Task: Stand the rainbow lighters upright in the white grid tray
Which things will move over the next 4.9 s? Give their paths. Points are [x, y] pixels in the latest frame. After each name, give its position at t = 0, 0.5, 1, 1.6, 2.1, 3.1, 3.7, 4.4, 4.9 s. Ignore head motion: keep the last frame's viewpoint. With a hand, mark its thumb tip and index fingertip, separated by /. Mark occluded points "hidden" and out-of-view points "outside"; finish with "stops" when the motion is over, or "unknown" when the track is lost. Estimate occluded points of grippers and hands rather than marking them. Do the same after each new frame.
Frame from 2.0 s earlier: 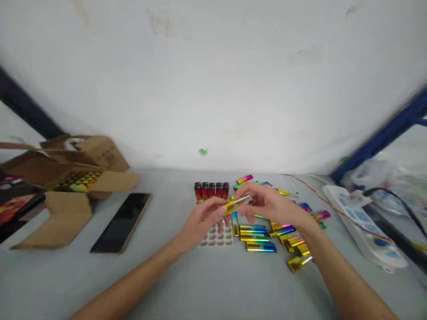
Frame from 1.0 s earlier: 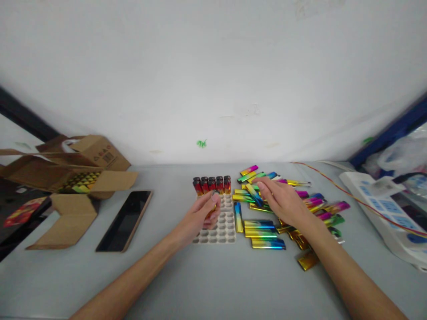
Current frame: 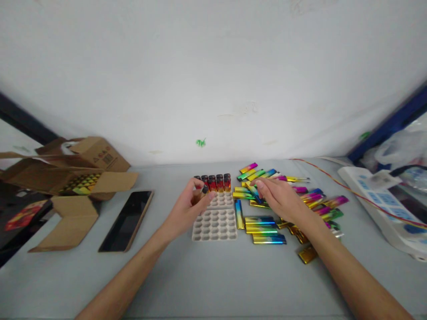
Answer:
gold and silver lighter: [298, 180] [298, 180] [300, 179] [303, 179] [264, 176] [225, 209] [201, 201] [189, 193] [205, 190]
left hand: [213, 192]/[205, 193] [200, 188]/[202, 181] [201, 192]/[201, 187] [201, 193]/[190, 189] [215, 200]/[218, 202] [233, 212]/[229, 219] [206, 188]/[202, 210] [195, 179]/[199, 184] [208, 192]/[209, 187]
right hand: [256, 184]/[259, 197] [259, 182]/[261, 194] [273, 172]/[270, 172] [298, 181]/[297, 179] [266, 183]/[262, 177] [242, 189]/[235, 187] [255, 183]/[249, 183] [256, 181]/[268, 196] [269, 174]/[280, 197]

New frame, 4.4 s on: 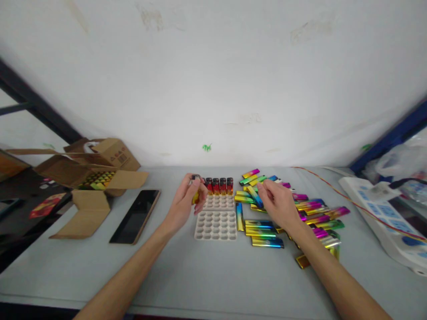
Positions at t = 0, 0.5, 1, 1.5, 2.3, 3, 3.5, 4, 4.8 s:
gold and silver lighter: [196, 191] [211, 190] stops
gold and silver lighter: hidden hidden hidden [283, 185] [288, 185] [244, 207] [231, 212] [218, 206] [212, 200]
left hand: [202, 180]/[204, 185] [212, 193]/[213, 188] [211, 194]/[214, 190] [209, 192]/[213, 182] [216, 203]/[221, 201] [237, 214]/[237, 202] [239, 215]/[236, 215] [221, 191]/[219, 216] [211, 185]/[216, 198]
right hand: [257, 185]/[268, 201] [269, 179]/[279, 202] [283, 174]/[293, 196] [302, 170]/[292, 177] [284, 191]/[289, 185] [253, 201]/[253, 201] [268, 178]/[276, 193] [268, 184]/[257, 184] [261, 184]/[264, 193]

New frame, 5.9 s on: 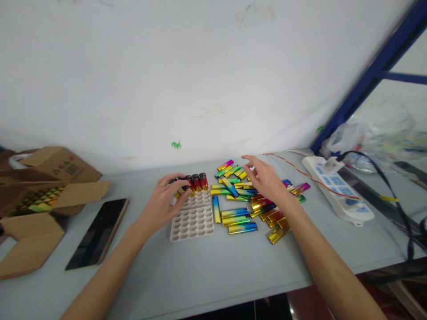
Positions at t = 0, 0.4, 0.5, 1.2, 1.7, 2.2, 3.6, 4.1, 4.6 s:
gold and silver lighter: hidden hidden hidden [249, 175] [248, 175] [248, 176] [200, 206] [189, 203] [189, 202]
left hand: [188, 191]/[190, 185] [187, 192]/[192, 182] [186, 192]/[191, 179] [194, 205]/[199, 201] [196, 207]/[202, 206] [198, 207]/[203, 207] [206, 210]/[200, 209] [195, 198]/[185, 217] [196, 199]/[188, 215]
right hand: [246, 169]/[241, 158] [265, 154]/[270, 167] [269, 151]/[273, 170] [249, 173]/[246, 173] [248, 172]/[247, 172] [248, 175]/[249, 174] [222, 182]/[221, 186] [221, 186]/[224, 195] [220, 189]/[224, 198]

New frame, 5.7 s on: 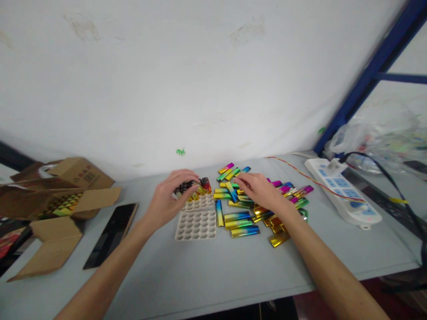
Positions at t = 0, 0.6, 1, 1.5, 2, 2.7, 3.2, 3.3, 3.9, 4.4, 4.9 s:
left hand: [198, 187]/[200, 183] [201, 192]/[204, 190] [199, 194]/[205, 185] [194, 197]/[183, 175] [195, 198]/[188, 181] [194, 202]/[189, 185] [194, 201]/[188, 186] [194, 201]/[188, 186] [194, 200]/[187, 187] [195, 199]/[187, 185] [191, 199]/[182, 175]
right hand: [235, 182]/[237, 188] [235, 182]/[237, 188] [249, 170]/[250, 177] [266, 159]/[267, 168] [239, 222]/[231, 227] [201, 240]/[196, 235] [203, 236]/[198, 233] [203, 236]/[197, 233] [203, 235]/[198, 232] [201, 234]/[198, 231] [225, 233]/[219, 222]

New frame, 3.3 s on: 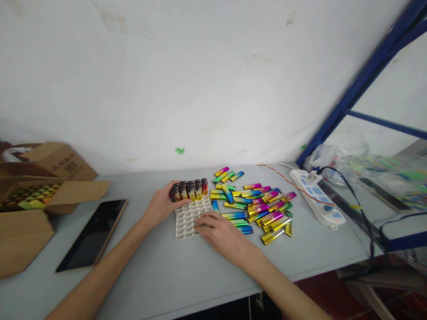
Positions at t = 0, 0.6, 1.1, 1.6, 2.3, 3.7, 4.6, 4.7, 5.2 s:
gold and silver lighter: hidden hidden hidden hidden [276, 195] [198, 204] [191, 206] [190, 202] [195, 183]
left hand: [190, 199]/[183, 185] [191, 199]/[183, 186] [192, 198]/[183, 184] [189, 197]/[180, 173] [173, 183]/[167, 171] [207, 208]/[206, 209] [195, 191]/[196, 208] [193, 188]/[198, 202] [200, 184]/[198, 181]
right hand: [199, 234]/[192, 231] [199, 233]/[193, 231] [198, 232]/[194, 230] [225, 228]/[219, 218] [281, 196]/[275, 195] [223, 182]/[222, 177] [232, 185]/[227, 184] stops

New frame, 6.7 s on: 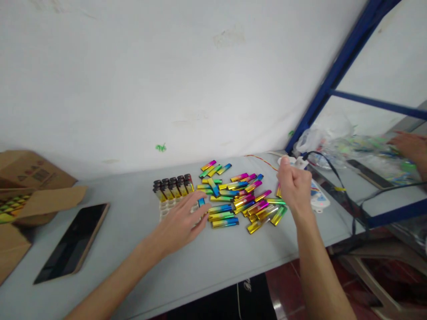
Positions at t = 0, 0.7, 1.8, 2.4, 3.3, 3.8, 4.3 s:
gold and silver lighter: [267, 213] [275, 216] [247, 231] [185, 208] [168, 201] [145, 191] [150, 195]
left hand: [204, 214]/[211, 208] [220, 215]/[225, 210] [240, 235]/[240, 226] [197, 209]/[193, 208] [176, 196]/[170, 207] [154, 190]/[142, 189] [149, 189]/[154, 188]
right hand: [280, 161]/[288, 186] [278, 214]/[274, 204] [254, 232]/[249, 230] [212, 176]/[211, 174] [209, 182]/[208, 185] unknown

